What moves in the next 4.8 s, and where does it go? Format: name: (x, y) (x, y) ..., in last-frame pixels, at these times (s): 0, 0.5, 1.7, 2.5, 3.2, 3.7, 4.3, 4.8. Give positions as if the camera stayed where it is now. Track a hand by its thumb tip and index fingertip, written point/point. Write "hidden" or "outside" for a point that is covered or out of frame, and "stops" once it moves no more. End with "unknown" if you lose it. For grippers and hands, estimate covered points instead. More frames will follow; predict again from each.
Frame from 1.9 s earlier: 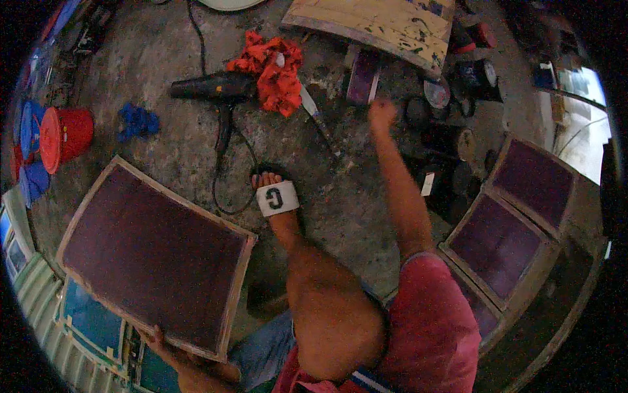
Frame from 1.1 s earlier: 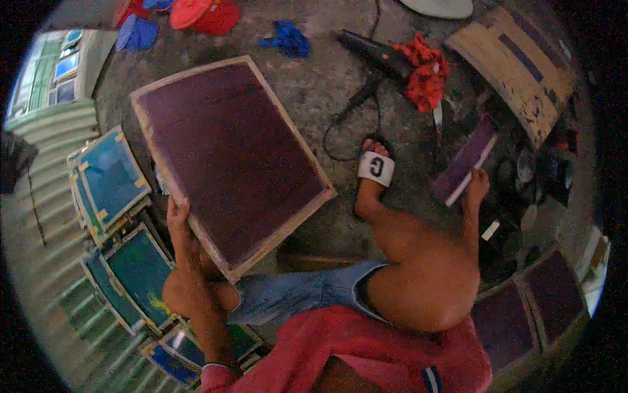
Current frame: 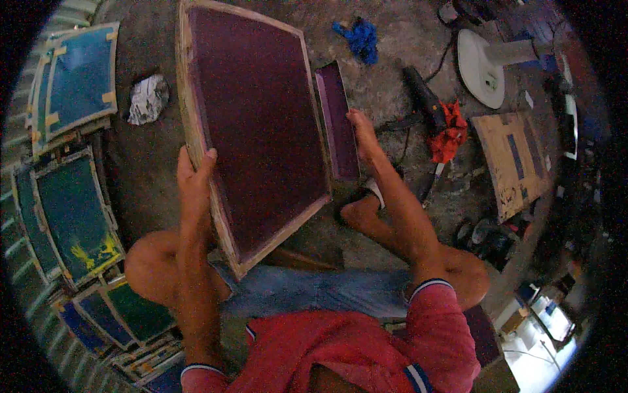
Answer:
wooden screen frame with purple mesh: (260, 130) (254, 132) (250, 136) (248, 134) (248, 136) stops
metal scoop coater with purple emulsion: (338, 122) (350, 127) (344, 127) (326, 119) stops
left hand: (213, 151)/(204, 140) (220, 144)/(213, 136) (203, 139)/(209, 139) (185, 139)/(201, 137) (189, 138)/(207, 138) stops
right hand: (352, 112)/(346, 111) (359, 109)/(353, 114) (354, 114)/(349, 116) (331, 112)/(336, 106) (327, 113)/(335, 106) stops

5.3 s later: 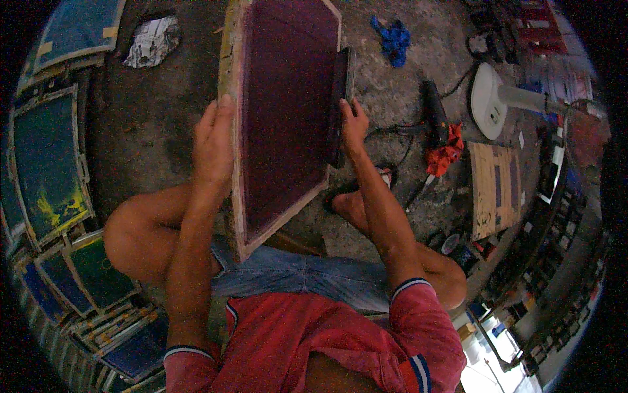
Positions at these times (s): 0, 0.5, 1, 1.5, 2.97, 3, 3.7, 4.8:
wooden screen frame with purple mesh: (286, 116) (288, 116) (289, 111) (286, 98) (298, 104) (296, 103) (284, 102) (284, 101)
metal scoop coater with purple emulsion: (341, 108) (340, 108) (335, 104) (323, 105) (336, 122) (342, 121) (335, 103) (337, 100)
left hand: (225, 96)/(239, 100) (227, 99)/(236, 102) (242, 95)/(256, 100) (258, 97)/(262, 89) (276, 97)/(267, 76) (269, 97)/(263, 78) (205, 108)/(209, 102) (212, 108)/(216, 104)
right hand: (343, 102)/(354, 98) (342, 100)/(350, 97) (338, 98)/(345, 95) (331, 94)/(334, 90) (371, 105)/(339, 105) (373, 106)/(337, 106) (345, 99)/(344, 96) (337, 95)/(347, 92)

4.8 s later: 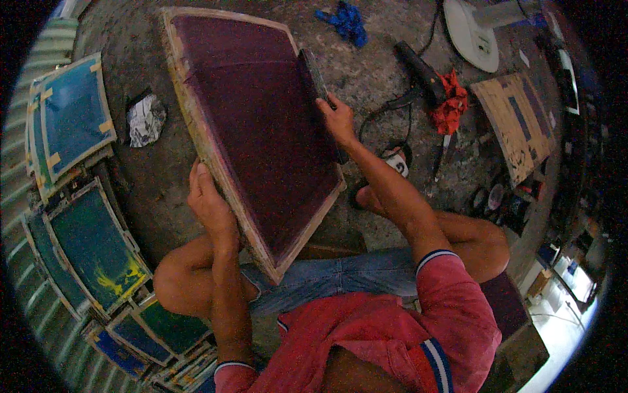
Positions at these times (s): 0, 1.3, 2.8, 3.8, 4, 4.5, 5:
wooden screen frame with purple mesh: (261, 136) (262, 139) (254, 135) (265, 152) (270, 155) (221, 207) (273, 170)
metal scoop coater with purple emulsion: (323, 106) (318, 108) (278, 134) (357, 124) (377, 114) (431, 103) (432, 109)
left hand: (201, 169)/(207, 162) (214, 160)/(221, 152) (237, 147)/(239, 139) (287, 256)/(249, 221) (296, 263)/(247, 247) (37, 150)/(53, 135) (101, 134)/(136, 85)
right hand: (319, 101)/(330, 94) (316, 103)/(322, 96) (285, 118)/(291, 109) (384, 104)/(350, 106) (402, 100)/(372, 98) (461, 98)/(436, 83) (463, 106)/(438, 92)

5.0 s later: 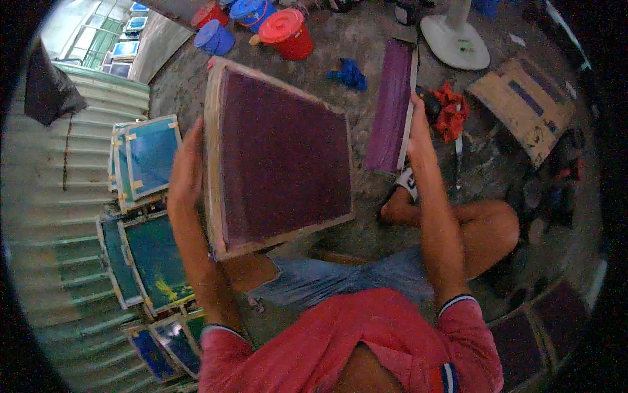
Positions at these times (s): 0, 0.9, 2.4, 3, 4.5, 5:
wooden screen frame with purple mesh: (283, 162) (279, 190) (283, 172) (283, 178) stops
metal scoop coater with purple emulsion: (392, 106) (368, 135) (339, 148) (342, 147) (334, 149) (320, 152)
left hand: (193, 130)/(207, 121) (187, 108)/(203, 112) (251, 183)/(243, 170) (251, 186)/(245, 173) (258, 181)/(251, 168) (263, 181)/(253, 165)
right hand: (412, 92)/(393, 92) (377, 121)/(366, 128) (336, 144)/(345, 139) (338, 143)/(347, 138) (331, 144)/(341, 138) (315, 146)/(326, 139)

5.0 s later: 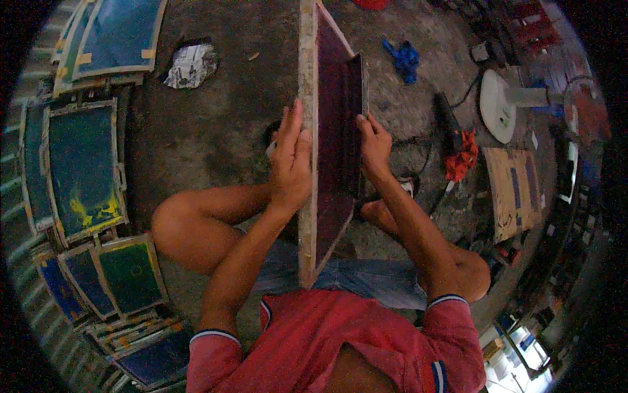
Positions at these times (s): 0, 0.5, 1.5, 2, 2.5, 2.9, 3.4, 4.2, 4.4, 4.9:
metal scoop coater with purple emulsion: (355, 126) (350, 128) (362, 129) (390, 131) (359, 130) (357, 128) stops
left hand: (304, 134)/(298, 104) (310, 133)/(304, 102) (328, 133)/(319, 101) (306, 132)/(297, 105) (278, 127)/(270, 112) (276, 130)/(267, 114) (280, 130)/(269, 116) (281, 131)/(270, 117) (286, 132)/(276, 113) unknown
right hand: (359, 119)/(366, 115) (358, 118)/(365, 114) (386, 115)/(363, 122) (409, 120)/(382, 120) (369, 123)/(366, 122) (362, 123)/(365, 122) (360, 119)/(366, 118) stops

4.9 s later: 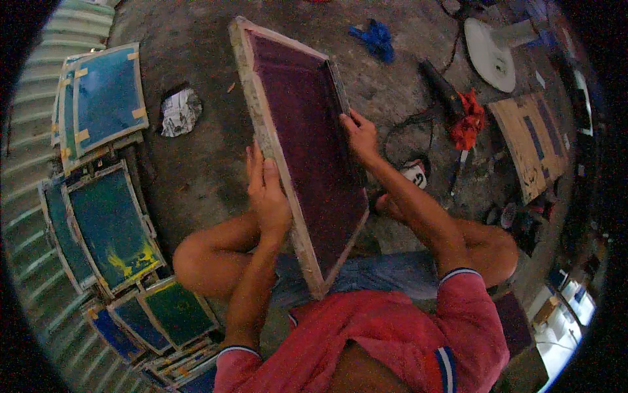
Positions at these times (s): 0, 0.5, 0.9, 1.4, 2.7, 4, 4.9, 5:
wooden screen frame with purple mesh: (307, 152) (310, 152) (311, 149) (308, 151) (299, 165) (297, 131) stops
metal scoop coater with purple emulsion: (342, 123) (333, 126) (322, 131) (324, 135) (432, 103) (444, 219) (442, 203) (441, 202)
crumpled orange rag: (467, 120) (467, 120) (467, 120) (467, 120) (467, 120) (467, 120) (470, 133) (470, 133)
right hand: (342, 116)/(348, 112) (333, 118)/(341, 110) (328, 119)/(340, 109) (341, 117)/(331, 120) (464, 65)/(415, 72) (453, 226)/(444, 215) (452, 210)/(446, 204) (450, 210)/(444, 203)

